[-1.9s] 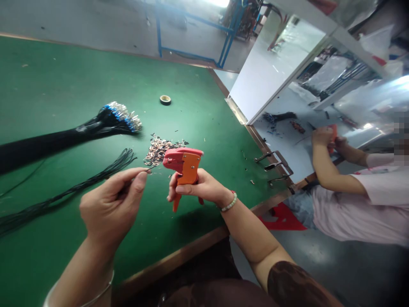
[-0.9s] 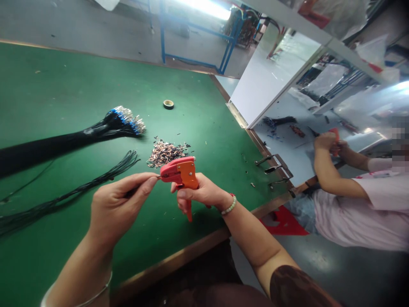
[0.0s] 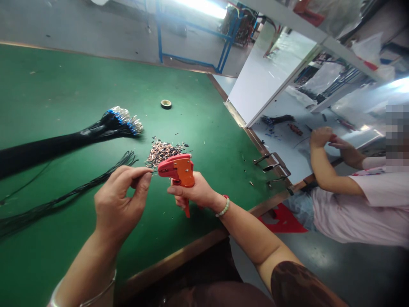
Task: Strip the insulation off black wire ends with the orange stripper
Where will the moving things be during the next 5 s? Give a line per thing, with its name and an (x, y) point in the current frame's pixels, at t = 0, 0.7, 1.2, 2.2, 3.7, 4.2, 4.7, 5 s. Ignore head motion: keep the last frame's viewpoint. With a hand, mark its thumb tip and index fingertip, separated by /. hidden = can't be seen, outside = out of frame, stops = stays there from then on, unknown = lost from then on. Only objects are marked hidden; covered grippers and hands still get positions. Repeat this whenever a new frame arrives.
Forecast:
orange and red wire stripper: (182, 171) (182, 173) (180, 173) (198, 158) (197, 155) (187, 167) (186, 171) (188, 172)
short black wire piece: (151, 171) (151, 174) (144, 177) (167, 180) (160, 171) (165, 175) (171, 180) (171, 181)
left hand: (149, 176)/(152, 173) (151, 176)/(153, 175) (146, 176)/(150, 169) (166, 183)/(168, 185) (158, 177)/(160, 176) (162, 181)/(166, 178) (170, 186)/(172, 186) (170, 188)/(172, 192)
right hand: (162, 195)/(175, 192) (165, 197)/(176, 195) (161, 197)/(175, 191) (177, 177)/(180, 167) (185, 166)/(191, 166) (167, 194)/(172, 189) (167, 200)/(174, 193) (168, 197)/(175, 194)

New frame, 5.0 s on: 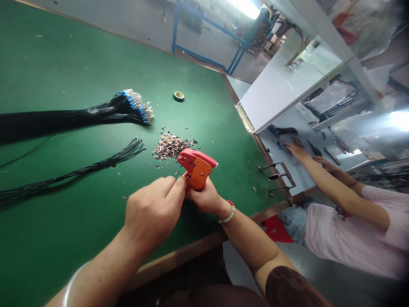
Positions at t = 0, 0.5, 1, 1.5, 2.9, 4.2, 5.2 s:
orange and red wire stripper: (199, 170) (197, 171) (193, 168) (218, 156) (193, 174) (195, 174) (211, 163)
short black wire piece: (184, 177) (183, 177) (182, 177) (158, 160) (167, 171) (165, 168) (182, 178)
left hand: (183, 184)/(183, 188) (183, 184)/(181, 190) (182, 183)/(179, 188) (156, 167)/(158, 160) (167, 175)/(167, 178) (164, 172)/(165, 172) (180, 179)/(181, 184)
right hand: (176, 193)/(183, 191) (176, 191)/(183, 192) (172, 187)/(184, 191) (196, 169)/(197, 171) (184, 201)/(174, 194) (173, 195)/(181, 192) (190, 175)/(190, 172)

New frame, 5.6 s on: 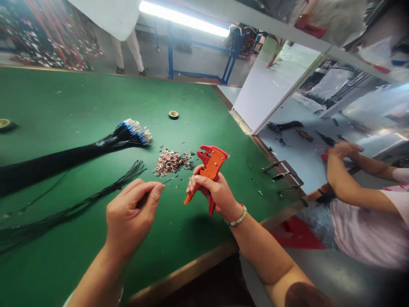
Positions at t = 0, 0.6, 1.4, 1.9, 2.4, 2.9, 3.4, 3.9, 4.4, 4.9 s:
orange and red wire stripper: (212, 165) (183, 177) (194, 171) (193, 175) (188, 181) (187, 185) (186, 185) (187, 186) (186, 187) (189, 183)
short black wire piece: (163, 183) (143, 176) (149, 179) (149, 180) (153, 181) (159, 186) (159, 187) (159, 188) (157, 188) (157, 184)
left hand: (161, 188)/(162, 191) (139, 180)/(143, 182) (147, 184)/(150, 185) (147, 184)/(150, 182) (153, 185)/(154, 183) (159, 190)/(160, 193) (159, 190)/(160, 195) (159, 193)/(160, 196) (158, 191)/(159, 196) (157, 188)/(159, 188)
right hand: (193, 178)/(194, 177) (178, 195)/(178, 184) (188, 188)/(179, 186) (187, 196)/(177, 194) (180, 201)/(175, 202) (179, 207)/(178, 209) (180, 210)/(179, 211) (177, 214)/(183, 213) (175, 210)/(180, 208) (174, 206)/(183, 201)

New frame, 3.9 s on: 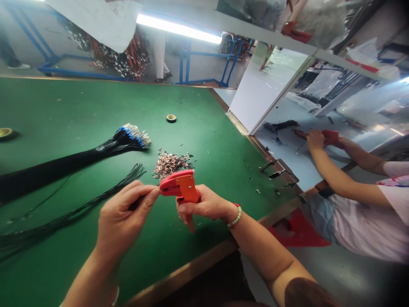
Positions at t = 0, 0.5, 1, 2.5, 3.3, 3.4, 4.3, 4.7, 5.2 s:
orange and red wire stripper: (185, 187) (184, 187) (187, 184) (195, 172) (189, 182) (188, 182) (189, 183) (190, 180) (190, 177)
short black wire piece: (158, 188) (156, 189) (156, 185) (154, 181) (160, 185) (160, 185) (157, 184) (153, 183) (163, 184)
left hand: (158, 193)/(159, 196) (157, 191)/(158, 197) (156, 189)/(158, 189) (151, 185)/(152, 185) (155, 192)/(157, 190) (155, 192)/(157, 190) (151, 190)/(152, 189) (151, 188)/(152, 190) (161, 192)/(160, 193)
right hand: (176, 213)/(182, 213) (174, 210)/(179, 208) (173, 206)/(182, 201) (182, 186)/(183, 181) (177, 200)/(177, 192) (177, 201)/(176, 192) (178, 203)/(177, 194) (180, 205)/(176, 196) (177, 196)/(174, 187)

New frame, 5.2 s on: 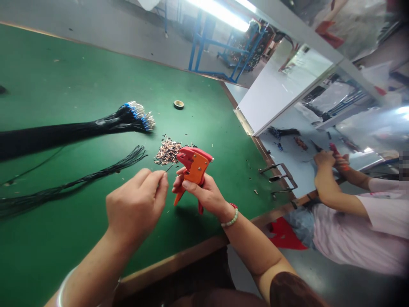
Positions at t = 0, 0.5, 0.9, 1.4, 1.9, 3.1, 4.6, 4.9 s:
orange and red wire stripper: (196, 167) (189, 175) (191, 173) (196, 173) (198, 173) (198, 163) (191, 174) (192, 176)
short black wire piece: (168, 170) (169, 172) (176, 178) (181, 179) (183, 181) (171, 170) (164, 173) (165, 175)
left hand: (165, 177)/(164, 178) (166, 176)/(165, 178) (173, 181)/(174, 182) (181, 186)/(179, 190) (183, 188)/(181, 193) (167, 176)/(168, 175) (165, 176)/(166, 179) (166, 178)/(169, 181)
right hand: (182, 184)/(178, 174) (170, 198)/(171, 190) (171, 195)/(173, 192) (173, 194)/(178, 191) (174, 192)/(183, 191) (185, 175)/(187, 182) (184, 197)/(177, 196) (180, 201)/(178, 196)

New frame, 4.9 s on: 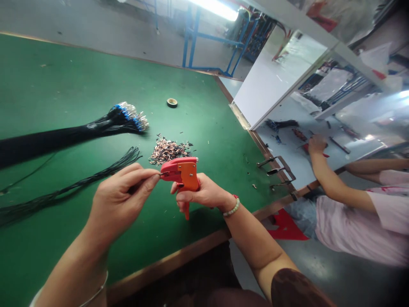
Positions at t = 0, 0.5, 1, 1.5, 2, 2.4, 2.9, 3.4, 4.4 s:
short black wire piece: (157, 175) (156, 175) (150, 167) (150, 172) (154, 172) (153, 167) (151, 166) (158, 172) (144, 174)
left hand: (158, 178)/(162, 181) (157, 179)/(159, 182) (138, 166)/(138, 153) (146, 171)/(152, 172) (154, 172)/(157, 173) (152, 170)/(153, 170) (150, 169)/(150, 171) (156, 175)/(158, 177) (133, 162)/(140, 156)
right hand: (174, 200)/(174, 195) (173, 202)/(179, 199) (173, 194)/(182, 200) (167, 196)/(179, 201) (165, 194)/(180, 196) (175, 191)/(175, 192) (176, 194)/(173, 192) (176, 198)/(171, 196) (169, 195)/(174, 196)

